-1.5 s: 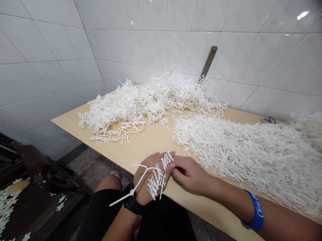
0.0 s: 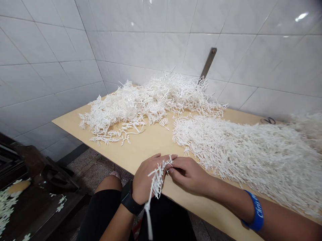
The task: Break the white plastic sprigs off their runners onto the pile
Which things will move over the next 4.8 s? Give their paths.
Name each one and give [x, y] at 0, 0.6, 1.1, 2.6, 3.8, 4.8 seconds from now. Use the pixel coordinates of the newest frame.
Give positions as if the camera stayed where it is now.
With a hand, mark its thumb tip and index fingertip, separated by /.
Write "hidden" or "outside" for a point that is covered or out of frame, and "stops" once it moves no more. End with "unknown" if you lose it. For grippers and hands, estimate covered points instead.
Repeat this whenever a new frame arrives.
white plastic runner with sprigs: [157, 178] [154, 175] [150, 175] [150, 171] [147, 160] [153, 153]
left hand: [171, 165]/[182, 159] [172, 163]/[176, 153] [170, 167]/[175, 154] [170, 168]/[172, 174] [168, 167]/[168, 176] [164, 160]/[164, 164]
right hand: [171, 170]/[172, 178] [171, 169]/[177, 178] [168, 174]/[173, 179] [176, 164]/[169, 152] [172, 163]/[168, 163] [172, 162]/[170, 160]

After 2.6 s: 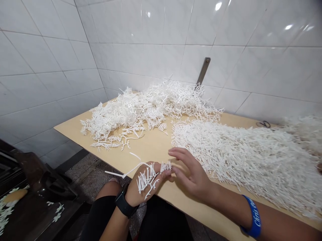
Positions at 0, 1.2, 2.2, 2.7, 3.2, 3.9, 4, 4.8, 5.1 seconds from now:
white plastic runner with sprigs: [149, 175] [146, 165] [153, 157] [161, 157] [162, 157] [162, 157] [163, 158] [168, 163] [167, 162]
left hand: [169, 172]/[172, 178] [168, 171]/[167, 180] [163, 164]/[163, 169] [167, 167]/[168, 167] [167, 168]/[167, 168] [166, 167]/[167, 167] [167, 167]/[168, 169] [167, 166]/[164, 176] [166, 164]/[163, 177]
right hand: [175, 168]/[168, 156] [171, 167]/[167, 168] [170, 166]/[169, 164] [169, 169]/[165, 156] [168, 169]/[166, 173] [175, 162]/[169, 154] [173, 165]/[166, 161] [170, 165]/[169, 173] [170, 165]/[169, 172]

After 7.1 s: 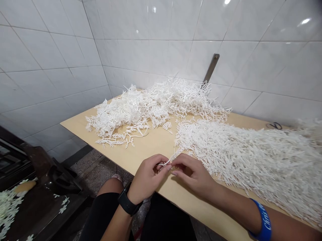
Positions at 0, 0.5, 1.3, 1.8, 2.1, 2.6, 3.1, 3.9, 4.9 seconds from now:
white plastic runner with sprigs: [171, 159] [173, 159] [165, 152] [167, 153] [171, 156] [171, 155] [162, 151] [170, 155] [165, 152]
left hand: [170, 165]/[170, 168] [172, 167]/[173, 170] [163, 158]/[163, 164] [167, 161]/[166, 165] [172, 167]/[169, 172] [171, 163]/[166, 173] [164, 157]/[163, 165] [172, 166]/[167, 174] [167, 160]/[164, 168]
right hand: [172, 171]/[170, 168] [172, 168]/[171, 171] [177, 166]/[175, 171] [182, 161]/[176, 158] [173, 170]/[171, 170] [178, 168]/[180, 176] [188, 155]/[183, 155] [177, 168]/[179, 177] [178, 166]/[173, 162]

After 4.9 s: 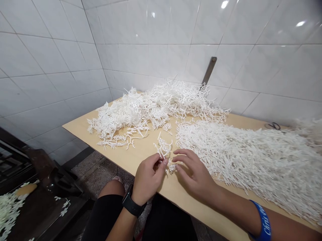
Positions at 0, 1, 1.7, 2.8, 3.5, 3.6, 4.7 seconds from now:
left hand: [167, 161]/[164, 168] [169, 162]/[166, 171] [169, 162]/[166, 171] [174, 166]/[178, 168] [170, 163]/[172, 173] [170, 163]/[172, 172] [173, 165]/[177, 159]
right hand: [178, 166]/[173, 163] [178, 168]/[171, 168] [179, 167]/[172, 170] [174, 174]/[170, 175] [175, 171]/[173, 175] stops

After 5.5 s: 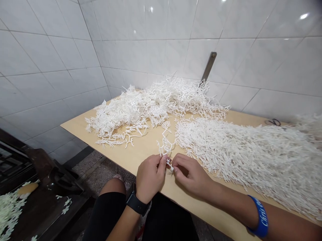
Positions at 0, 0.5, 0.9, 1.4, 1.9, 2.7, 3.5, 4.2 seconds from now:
white plastic runner with sprigs: [166, 149] [164, 146] [163, 149] [164, 156] stops
left hand: [166, 156]/[167, 167] [163, 154]/[165, 164] [164, 154]/[169, 160] [161, 156]/[170, 160] [166, 157]/[172, 160] [166, 158]/[174, 157] stops
right hand: [175, 168]/[177, 175] [179, 175]/[184, 182] [178, 167]/[177, 172] [176, 168]/[170, 169] [169, 176]/[168, 178] [172, 174]/[167, 171] [172, 174]/[169, 175] [169, 176]/[169, 176]

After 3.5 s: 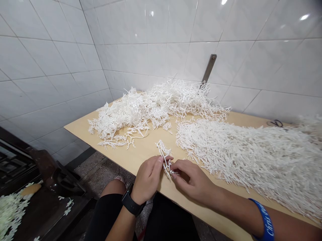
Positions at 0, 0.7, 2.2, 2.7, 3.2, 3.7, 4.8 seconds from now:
left hand: [161, 157]/[172, 156] [166, 159]/[173, 157] [163, 160]/[174, 162] stops
right hand: [173, 175]/[170, 176] [170, 177]/[170, 177] [172, 175]/[175, 179] [172, 175]/[177, 183] [172, 176]/[168, 176] [171, 175]/[172, 181] [172, 175]/[174, 183]

